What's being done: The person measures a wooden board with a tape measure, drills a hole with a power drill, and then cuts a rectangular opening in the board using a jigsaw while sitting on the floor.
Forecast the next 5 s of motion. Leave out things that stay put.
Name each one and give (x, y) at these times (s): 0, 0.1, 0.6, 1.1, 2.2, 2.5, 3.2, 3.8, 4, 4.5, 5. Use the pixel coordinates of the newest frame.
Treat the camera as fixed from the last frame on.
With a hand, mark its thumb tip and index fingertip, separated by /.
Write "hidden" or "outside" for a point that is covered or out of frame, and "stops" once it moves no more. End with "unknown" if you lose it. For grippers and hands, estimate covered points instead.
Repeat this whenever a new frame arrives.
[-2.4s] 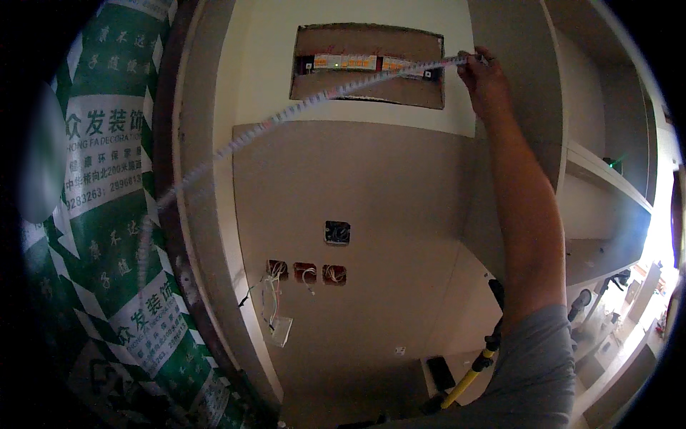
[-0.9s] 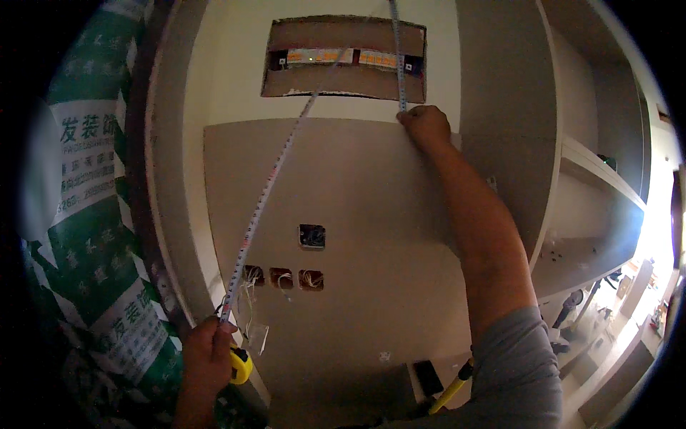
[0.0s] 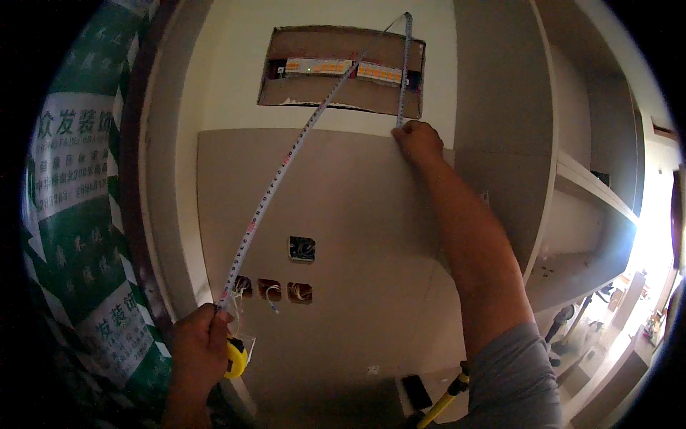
yellow tape measure: (235, 358) (237, 358) (236, 365) (235, 366) outside outside outside outside outside (582, 398) (601, 368)
left hand: (220, 316)/(225, 325) (220, 317)/(224, 325) (220, 322)/(224, 329) (225, 326)/(223, 332) (264, 397)/(270, 401) outside outside outside outside (579, 402)/(576, 405) (605, 364)/(604, 367)
right hand: (394, 133)/(405, 134) (394, 134)/(403, 133) (395, 134)/(403, 134) (395, 134)/(405, 136) (547, 94)/(534, 94) unknown

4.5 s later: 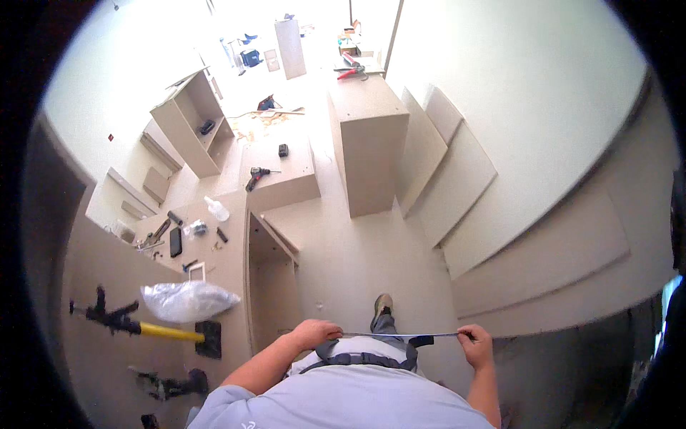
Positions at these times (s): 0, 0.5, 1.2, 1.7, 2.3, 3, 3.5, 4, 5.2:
yellow tape measure: (334, 336) (306, 232) (253, 134) (248, 118) (270, 157) (255, 202) (238, 204) (240, 212) (248, 182)
left hand: (340, 337)/(339, 334) (306, 214)/(308, 215) (250, 126)/(253, 128) (220, 116)/(221, 115) (202, 157)/(202, 157) (253, 140)/(254, 141) (258, 146)/(259, 146) (261, 145)/(262, 145) (245, 162)/(244, 164)
right hand: (460, 335)/(460, 332) (365, 155)/(362, 142) (278, 119)/(279, 122) (247, 128)/(252, 130) (276, 169)/(279, 170) (255, 201)/(257, 203) (247, 221)/(248, 226) (251, 220)/(252, 226) (251, 181)/(253, 184)

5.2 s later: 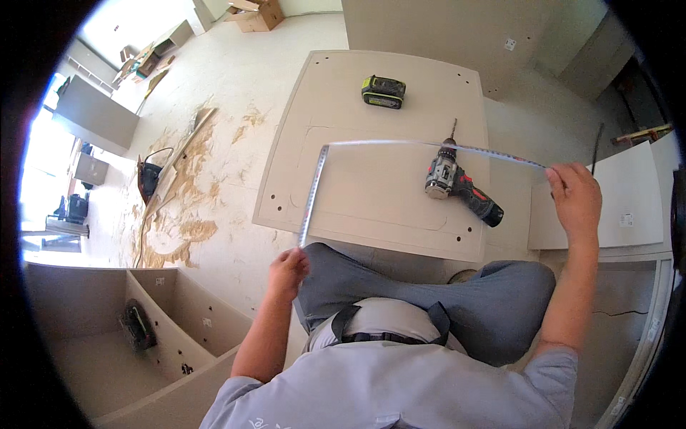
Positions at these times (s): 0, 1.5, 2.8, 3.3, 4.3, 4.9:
yellow tape measure: (557, 182) (519, 197) (512, 199) (537, 266) (501, 298) (501, 298)
left hand: (296, 247)/(300, 253) (319, 229)/(321, 240) (318, 229)/(319, 241) (353, 257)/(351, 256) (245, 166)/(228, 162) (233, 168)/(239, 179)
right hand: (550, 174)/(556, 171) (511, 190)/(519, 193) (503, 195)/(512, 197) (517, 267)/(533, 226) (493, 267)/(496, 267) (452, 187)/(455, 187)

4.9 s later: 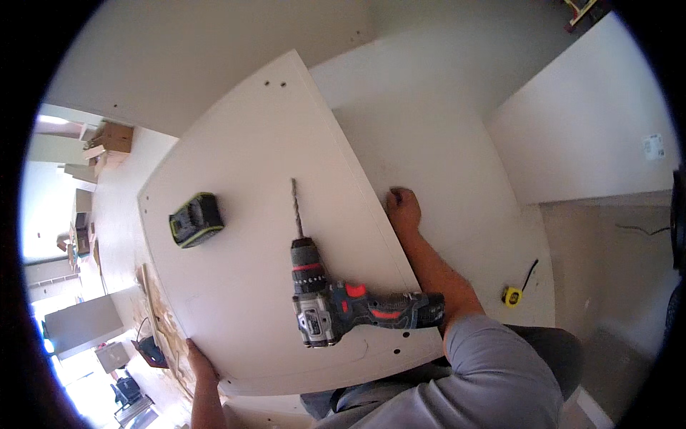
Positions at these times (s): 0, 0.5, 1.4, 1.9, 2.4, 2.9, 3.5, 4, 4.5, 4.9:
grey and red cordless drill: (338, 306) (338, 306) (338, 306) (338, 306) (338, 306) (338, 306) (338, 306) (302, 288) (388, 375) (406, 351)
left hand: (187, 340)/(200, 336) (187, 327)/(201, 324) (188, 327)/(201, 326) (189, 327)/(202, 331) (188, 325)/(200, 329) (190, 324)/(199, 327) (196, 318)/(205, 324) (203, 317)/(214, 321) stops
right hand: (386, 197)/(390, 192) (392, 204)/(397, 205) (373, 164)/(354, 183) (355, 158)/(345, 173) (361, 166)/(352, 178) (360, 157)/(355, 160) (376, 172)/(376, 165) (357, 286)/(332, 233) (431, 378)/(426, 339) (445, 361)/(448, 321)

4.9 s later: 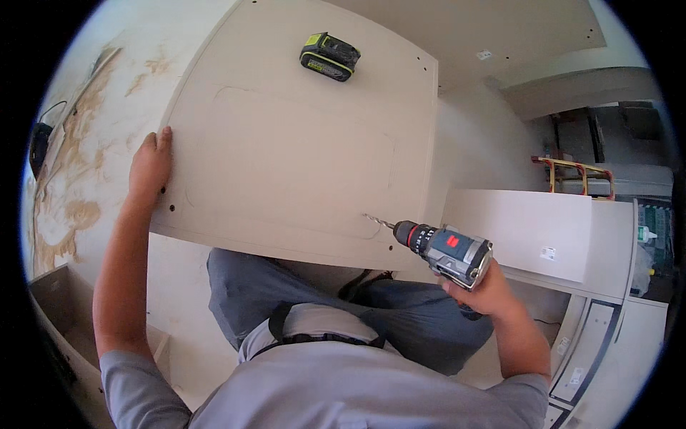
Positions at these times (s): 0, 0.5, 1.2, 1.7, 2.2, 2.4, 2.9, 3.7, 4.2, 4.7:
grey and red cordless drill: (452, 254) (457, 250) (454, 252) (439, 257) (435, 263) (435, 256) (430, 255) (416, 219) (374, 209) (357, 230)
right hand: (442, 289)/(447, 263) (456, 288)/(456, 261) (457, 292)/(456, 264) (455, 290)/(447, 256) (452, 296)/(443, 255) (449, 292)/(442, 254) (446, 281)/(438, 253) (436, 267)/(427, 241) (415, 250)/(407, 222) (407, 251)/(397, 224)

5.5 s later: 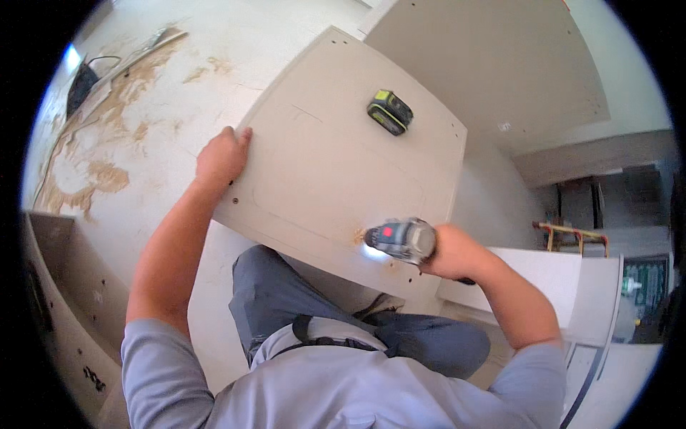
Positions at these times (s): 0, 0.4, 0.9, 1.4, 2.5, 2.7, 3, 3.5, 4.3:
grey and red cordless drill: (404, 240) (483, 252) (471, 299) (409, 305) hidden hidden hidden (468, 306) hidden
left hand: (245, 131)/(228, 142) (246, 141)/(228, 122) (392, 325)/(407, 306) (403, 313)/(403, 305) (116, 275)/(112, 270) (106, 263)/(101, 254) (253, 225)/(256, 208) (315, 277)/(326, 242) (336, 260)/(340, 245)
right hand: (422, 264)/(416, 249) (480, 288)/(484, 256) (457, 312)/(464, 302) (406, 315)/(411, 307) (457, 264)/(459, 255) (463, 286)/(466, 279) (452, 305)/(456, 298) (458, 337)/(464, 321) (454, 300)/(454, 284)

